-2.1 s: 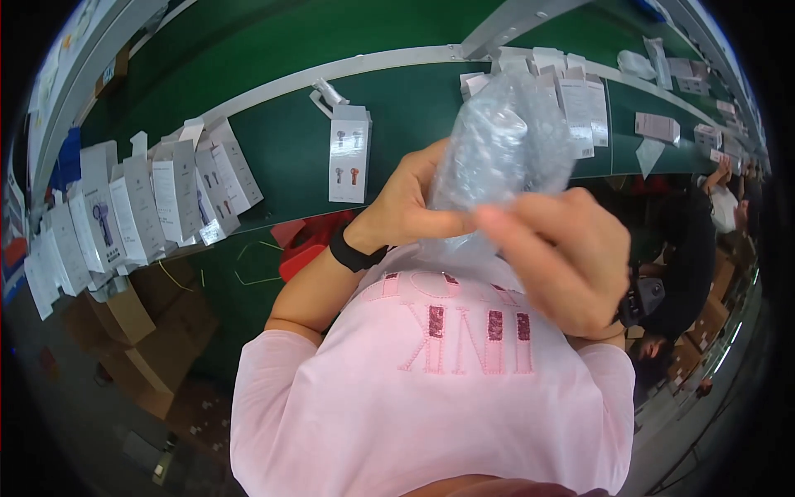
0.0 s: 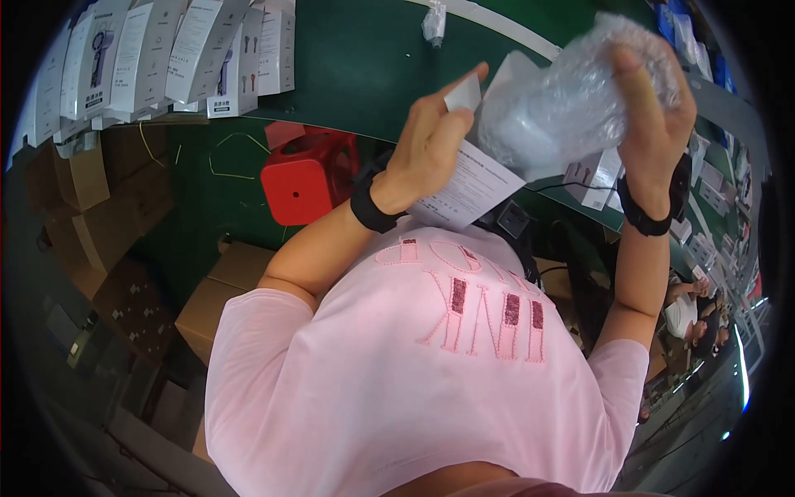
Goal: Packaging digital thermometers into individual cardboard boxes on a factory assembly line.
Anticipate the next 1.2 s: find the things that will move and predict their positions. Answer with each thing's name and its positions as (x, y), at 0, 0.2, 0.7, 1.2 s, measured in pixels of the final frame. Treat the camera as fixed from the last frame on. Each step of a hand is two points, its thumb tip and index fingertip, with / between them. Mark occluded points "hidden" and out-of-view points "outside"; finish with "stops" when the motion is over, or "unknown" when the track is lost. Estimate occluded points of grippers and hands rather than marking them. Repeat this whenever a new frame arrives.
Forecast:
bubble-wrapped device: (565, 106) (509, 101) (344, 91) (492, 98)
white printed cardboard box: (470, 184) (464, 173) (340, 128) (447, 165)
small white accessory in plastic bag: (434, 24) (434, 24) (446, 29) (494, 45)
left hand: (467, 119)/(485, 75) (455, 114)/(472, 66) (307, 98)/(309, 66) (436, 64)/(449, 41)
right hand: (626, 54)/(624, 32) (525, 61)/(504, 45) (449, 13)/outside (511, 70)/(503, 29)

